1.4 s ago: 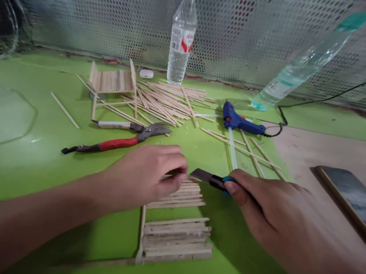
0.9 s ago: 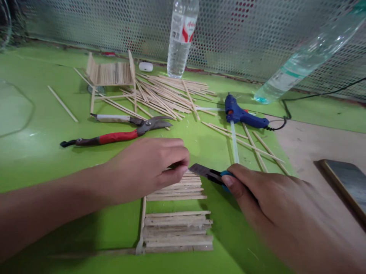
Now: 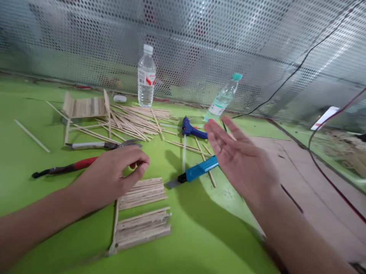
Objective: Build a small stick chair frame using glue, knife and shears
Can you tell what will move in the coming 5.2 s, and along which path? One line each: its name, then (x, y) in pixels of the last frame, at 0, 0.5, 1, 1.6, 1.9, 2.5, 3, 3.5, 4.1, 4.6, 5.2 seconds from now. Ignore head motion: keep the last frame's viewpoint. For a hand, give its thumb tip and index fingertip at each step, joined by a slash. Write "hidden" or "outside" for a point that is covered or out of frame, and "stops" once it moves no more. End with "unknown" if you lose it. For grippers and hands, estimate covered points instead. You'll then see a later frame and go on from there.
blue utility knife: (197, 171) (197, 171) (197, 171) (197, 171) (197, 171) (198, 162) (192, 164) (193, 166) (188, 169) (190, 167) (192, 169)
left hand: (144, 165)/(145, 169) (147, 170)/(147, 174) (148, 172)/(149, 177) (150, 173)/(150, 179) (150, 175)/(150, 180) (149, 169)/(148, 175) (156, 176)/(161, 171) (160, 210)/(181, 172) (157, 202)/(175, 173) (157, 199)/(176, 174) (155, 187)/(172, 174)
right hand: (231, 136)/(227, 115) (229, 143)/(242, 112) (224, 151)/(225, 121) (238, 131)/(225, 120) (221, 142)/(222, 124) (198, 170)/(195, 163) (197, 156)/(197, 153) (186, 169)/(185, 160) (187, 170)/(184, 163) (191, 169)/(187, 162) (186, 176)/(183, 162)

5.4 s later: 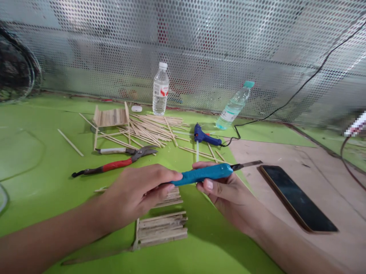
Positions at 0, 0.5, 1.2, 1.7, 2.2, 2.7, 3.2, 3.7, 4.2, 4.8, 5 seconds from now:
blue utility knife: (206, 174) (198, 174) (196, 177) (199, 170) (199, 181) (197, 181) (193, 181) (197, 171) stops
left hand: (171, 186)/(181, 179) (175, 195)/(169, 198) (174, 195)/(169, 201) (177, 197)/(187, 186) (182, 208)/(176, 197) (178, 192)/(181, 195) (170, 190)/(169, 192) (171, 188)/(181, 183) (177, 196)/(177, 191) (175, 193)/(180, 188) (174, 195)/(178, 191)
right hand: (202, 181)/(198, 166) (200, 178)/(197, 171) (199, 181)/(193, 169) (204, 172)/(202, 165) (201, 189)/(192, 177) (197, 186)/(192, 176) (195, 187)/(191, 175) (203, 172)/(200, 163) (200, 175)/(198, 167) stops

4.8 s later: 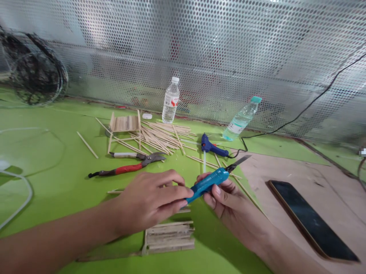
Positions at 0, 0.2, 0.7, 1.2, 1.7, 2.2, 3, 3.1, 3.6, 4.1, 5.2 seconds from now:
blue utility knife: (208, 183) (208, 183) (206, 188) (208, 186) (205, 186) (207, 181) (205, 180) (206, 178) (225, 172) (210, 194) (201, 201)
stick chair frame with two slatted panels and long legs: (165, 227) (165, 227) (165, 227) (165, 227) (165, 227) (165, 227) (165, 227) (165, 227) (160, 226) (160, 220) (163, 214)
left hand: (184, 201)/(189, 196) (184, 203)/(187, 199) (183, 205)/(182, 207) (181, 196)/(184, 196) (179, 197)/(181, 199) (179, 192)/(176, 197) (162, 156)/(162, 146) (143, 137)/(134, 118) (176, 194)/(175, 189) (166, 196)/(161, 191) (169, 196)/(169, 200)
right hand: (209, 185)/(207, 178) (210, 186)/(208, 177) (207, 193)/(203, 184) (208, 192)/(205, 183) (207, 196)/(207, 186) (209, 186)/(208, 178) (214, 180)/(216, 177) (214, 178)/(215, 176) (232, 160)/(223, 155) (204, 197)/(209, 197) (199, 204)/(205, 208)

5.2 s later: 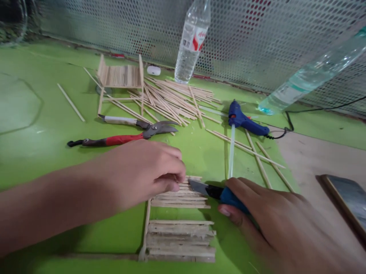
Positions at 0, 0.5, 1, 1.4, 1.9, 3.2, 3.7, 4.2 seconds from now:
right hand: (225, 202)/(231, 206) (225, 201)/(232, 209) (225, 200)/(235, 210) (224, 200)/(231, 206) (221, 200)/(226, 203) (227, 204)/(233, 217) stops

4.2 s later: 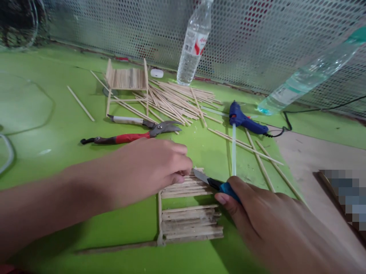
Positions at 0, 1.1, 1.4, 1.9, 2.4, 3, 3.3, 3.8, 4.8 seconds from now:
blue utility knife: (226, 189) (221, 186) (226, 186) (254, 207) (226, 195) (217, 191) (220, 192) (228, 203) (238, 192)
stick chair frame with two slatted panels and long legs: (182, 207) (181, 208) (181, 206) (176, 223) (181, 225) (180, 224) (181, 224) (185, 242) (208, 212)
left hand: (182, 174)/(180, 181) (183, 176)/(184, 176) (182, 176)/(182, 175) (190, 188)/(190, 186) (191, 193)/(189, 190) (190, 195)/(182, 193) (194, 196)/(193, 189) (195, 205)/(186, 204) (214, 178)/(196, 193)
right hand: (225, 194)/(235, 209) (218, 190)/(228, 205) (222, 188)/(230, 204) (223, 203)/(221, 200) (223, 199)/(207, 195) (220, 199)/(210, 193) (220, 200)/(211, 194) (225, 205)/(211, 194) (232, 200)/(242, 207)

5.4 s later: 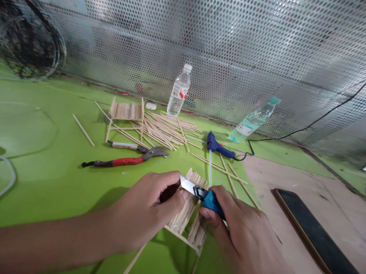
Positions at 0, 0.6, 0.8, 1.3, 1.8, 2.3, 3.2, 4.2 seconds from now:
blue utility knife: (210, 200) (234, 175) (228, 183) (227, 211) (221, 220) (257, 199) (249, 191) (239, 191)
stick chair frame with two slatted panels and long legs: (188, 219) (181, 208) (184, 232) (191, 250) (193, 258) (196, 255) (180, 198) (178, 199)
left hand: (187, 191)/(174, 207) (183, 191)/(173, 206) (187, 204)/(175, 216) (198, 221)/(188, 227) (195, 236)/(180, 236) (197, 227)/(179, 234) (181, 175)/(181, 170) (188, 187)/(180, 175)
right hand: (205, 205)/(215, 214) (230, 175)/(236, 183) (214, 186)/(220, 187) (201, 208)/(200, 204) (204, 212)/(201, 211) (225, 190)/(229, 199) (237, 175)/(241, 177) (222, 179)/(222, 176)

